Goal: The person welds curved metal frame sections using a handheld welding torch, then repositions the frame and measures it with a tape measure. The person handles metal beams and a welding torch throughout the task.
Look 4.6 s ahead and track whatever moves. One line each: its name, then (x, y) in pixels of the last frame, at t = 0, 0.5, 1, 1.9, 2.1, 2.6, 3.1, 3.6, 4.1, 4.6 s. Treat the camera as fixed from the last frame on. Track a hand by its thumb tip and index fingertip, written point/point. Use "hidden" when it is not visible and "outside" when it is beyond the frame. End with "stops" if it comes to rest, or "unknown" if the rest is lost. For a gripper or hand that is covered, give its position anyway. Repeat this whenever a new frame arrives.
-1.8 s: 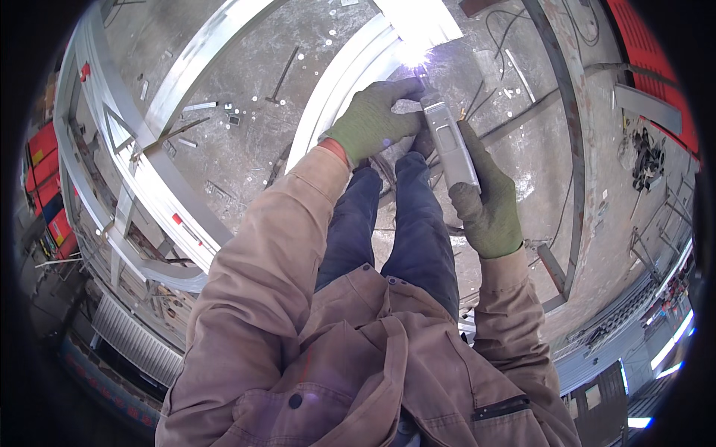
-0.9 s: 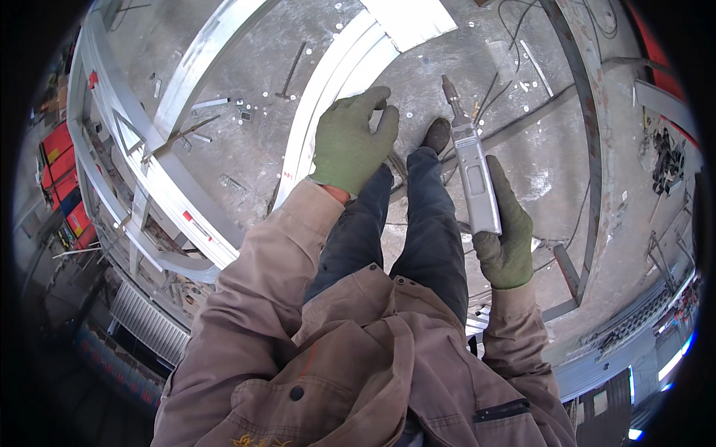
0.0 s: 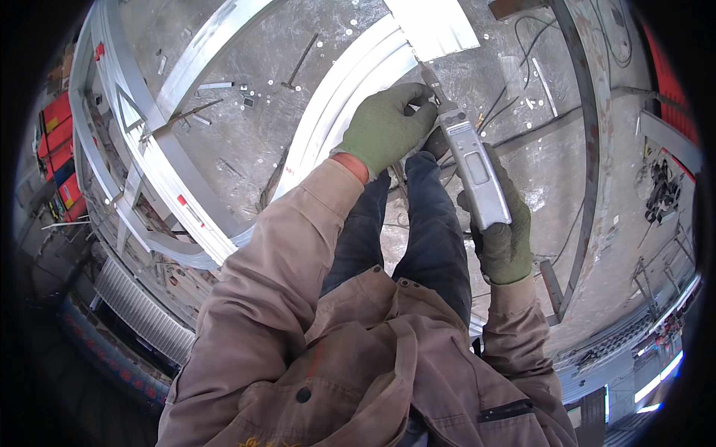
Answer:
silver handheld welding torch: (470, 161) (459, 155) (454, 143) (446, 139) (447, 141) (449, 148) (449, 153) (461, 175) (459, 128) (454, 116)
left hand: (433, 110)/(426, 99) (436, 112)/(426, 94) (431, 102)/(425, 86) (428, 103)/(420, 79) (429, 107)/(419, 79) (432, 108)/(426, 88) (436, 116)/(427, 94) (429, 130)/(427, 118) (419, 67)/(422, 98) (410, 62)/(428, 98)
right hand: (495, 227)/(485, 151) (469, 218)/(473, 147) (456, 202)/(467, 133) (430, 194)/(460, 129) (431, 197)/(460, 131) (434, 206)/(462, 137) (437, 212)/(462, 143) (466, 235)/(478, 169) (467, 189)/(470, 120) (459, 170)/(464, 111)

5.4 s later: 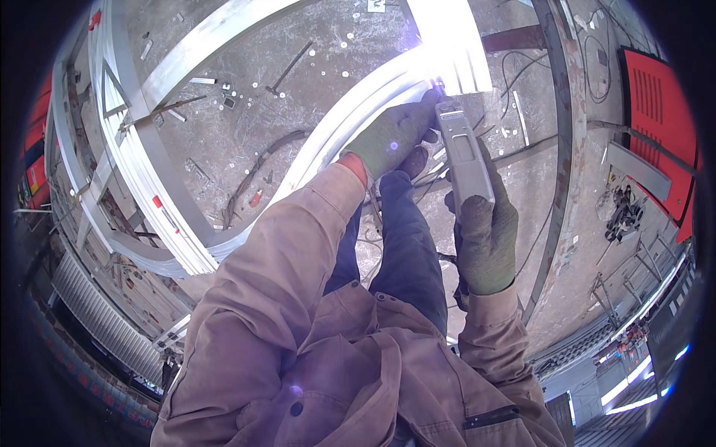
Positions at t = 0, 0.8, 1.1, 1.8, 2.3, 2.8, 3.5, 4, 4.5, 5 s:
silver handheld welding torch: (462, 151) (463, 156) (469, 168) (477, 168) (464, 131) (458, 124) (452, 118) (454, 125) (453, 131) (455, 136)
left hand: (438, 92)/(429, 132) (438, 98)/(431, 133) (443, 110)/(433, 135) (450, 103)/(435, 134) (432, 67)/(438, 106) (429, 65)/(437, 103) (424, 58)/(435, 98) (426, 65)/(437, 107) (430, 70)/(435, 114) (432, 82)/(432, 115)
right hand: (473, 194)/(473, 148) (473, 202)/(474, 153) (483, 219)/(480, 166) (498, 221)/(488, 164) (483, 171)/(474, 128) (470, 154)/(468, 120) (451, 142)/(467, 114) (455, 148)/(465, 119) (453, 158)/(467, 128) (459, 168)/(469, 133)

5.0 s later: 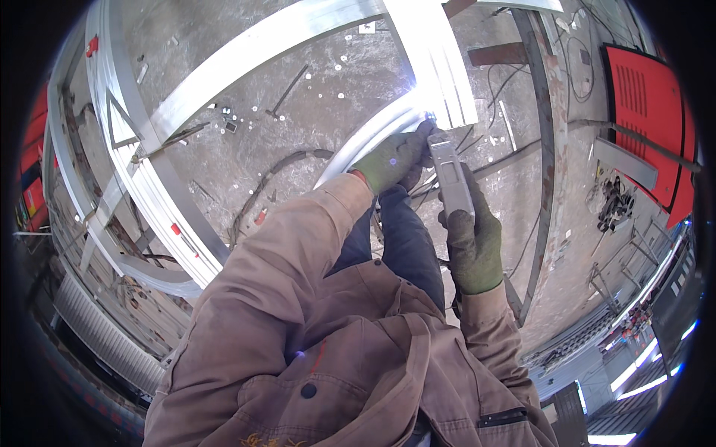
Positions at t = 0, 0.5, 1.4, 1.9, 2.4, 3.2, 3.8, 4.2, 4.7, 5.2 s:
silver handheld welding torch: (449, 173) (485, 242) (494, 264) (458, 207) (444, 183) (435, 178) (435, 179) (438, 182) (444, 196) (438, 182)
left hand: (429, 127)/(428, 149) (422, 209)/(419, 208) (318, 288)/(315, 282) (426, 165)/(422, 162) (421, 145)/(422, 148) (414, 135)/(422, 152) (416, 137)/(421, 154) (419, 140)/(422, 157) (425, 153)/(423, 154) (419, 139)/(423, 158)
right hand: (452, 208)/(459, 171) (490, 289)/(492, 234) (503, 304)/(500, 247) (467, 257)/(470, 194) (442, 235)/(455, 177) (421, 224)/(447, 172) (418, 224)/(448, 175) (428, 229)/(451, 177) (434, 245)/(455, 189) (428, 235)/(448, 177)

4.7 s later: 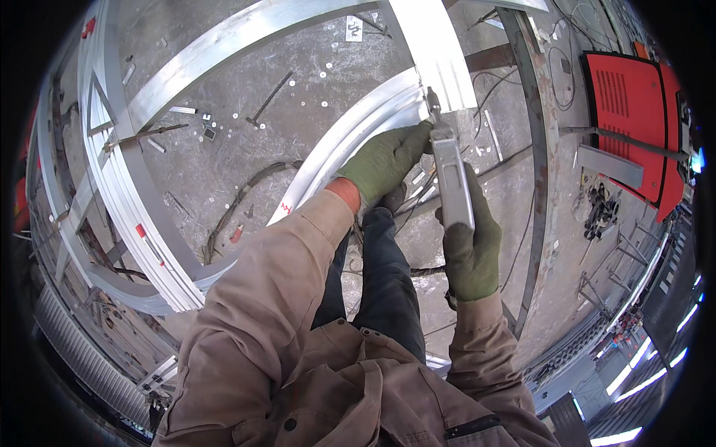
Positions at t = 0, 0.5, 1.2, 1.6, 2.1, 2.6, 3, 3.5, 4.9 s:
silver handheld welding torch: (451, 177) (444, 159) (438, 145) (431, 138) (432, 140) (433, 145) (433, 150) (473, 240) (485, 242)
left hand: (426, 129)/(420, 140) (419, 113)/(420, 142) (409, 101)/(419, 138) (407, 100)/(420, 127) (409, 103)/(418, 132) (411, 105)/(418, 145) (413, 108)/(417, 146) (422, 182)/(414, 168) (375, 144)/(333, 100)
right hand: (453, 222)/(463, 168) (447, 205)/(455, 153) (428, 180)/(449, 137) (420, 169)/(446, 135) (414, 174)/(448, 139) (417, 181)/(449, 143) (420, 189)/(454, 149) (472, 290)/(486, 228) (487, 272)/(492, 233)

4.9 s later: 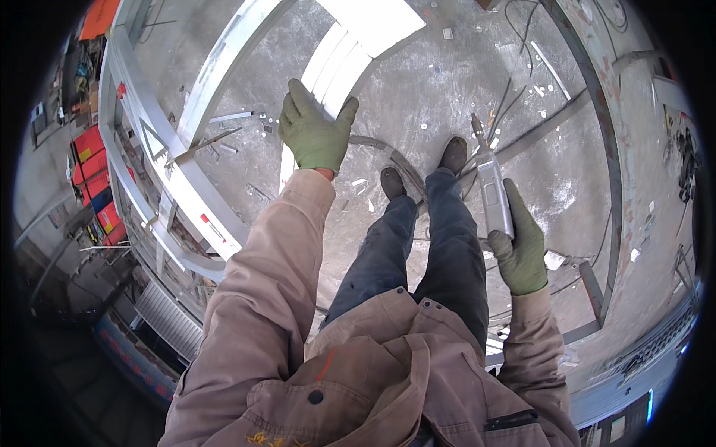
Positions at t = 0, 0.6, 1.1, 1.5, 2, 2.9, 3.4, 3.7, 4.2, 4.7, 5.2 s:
silver handheld welding torch: (492, 192) (536, 272) (649, 230) (610, 192) (556, 185) (460, 132) (521, 180) (564, 174) (549, 166) (535, 159) (522, 153)
black sleeved torch cable: (386, 149) (386, 149) (397, 243) (413, 236) (416, 207) (441, 171) (433, 212) (451, 204) (403, 175) (385, 111) (374, 174)
left hand: (354, 105)/(292, 81) (350, 114)/(296, 75) (349, 112)/(295, 79) (340, 106)/(289, 79) (369, 81)/(317, 59) (385, 86)/(317, 44) (428, 144)/(411, 120) (387, 159)/(385, 144) (394, 159)/(397, 154) (294, 120)/(276, 119) (422, 152)/(408, 129)
right hand: (488, 234)/(512, 180) (478, 324)/(567, 220) (635, 390)/(681, 198) (639, 314)/(613, 149) (547, 280)/(540, 141) (452, 166)/(459, 111) (512, 213)/(515, 128) (559, 208)/(579, 140) (561, 182)/(580, 143) (560, 185)/(580, 149) (507, 179)/(529, 139)

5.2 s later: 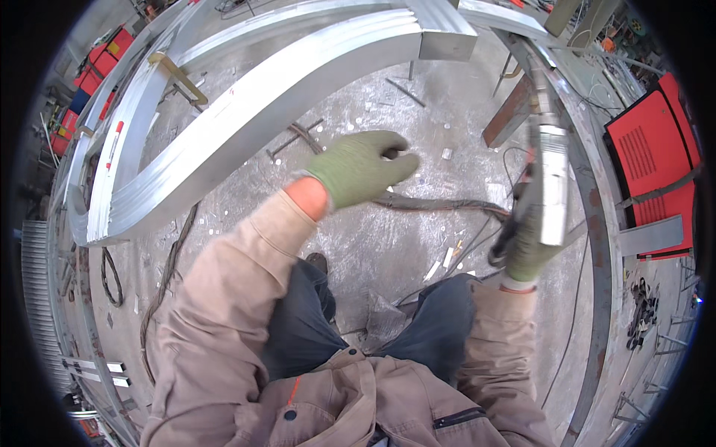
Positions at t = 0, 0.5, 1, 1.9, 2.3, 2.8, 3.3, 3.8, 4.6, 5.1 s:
silver handheld welding torch: (548, 173) (458, 145) (436, 134) (422, 127) (407, 130) (388, 127) (380, 124) (386, 126) (383, 131) (383, 136)
left hand: (410, 163)/(396, 147) (436, 230)/(435, 204) (417, 213)/(418, 200) (406, 207)/(407, 193) (397, 198)/(403, 180) (394, 193)/(399, 175) (390, 192)/(394, 174) (395, 190)/(398, 173) stops
right hand: (532, 203)/(549, 172) (420, 186)/(465, 133) (392, 164)/(442, 121) (377, 151)/(431, 116) (353, 166)/(417, 116) (343, 171)/(406, 110) (337, 168)/(398, 110) (342, 169)/(401, 114) (342, 176)/(402, 120) (342, 180)/(401, 124)

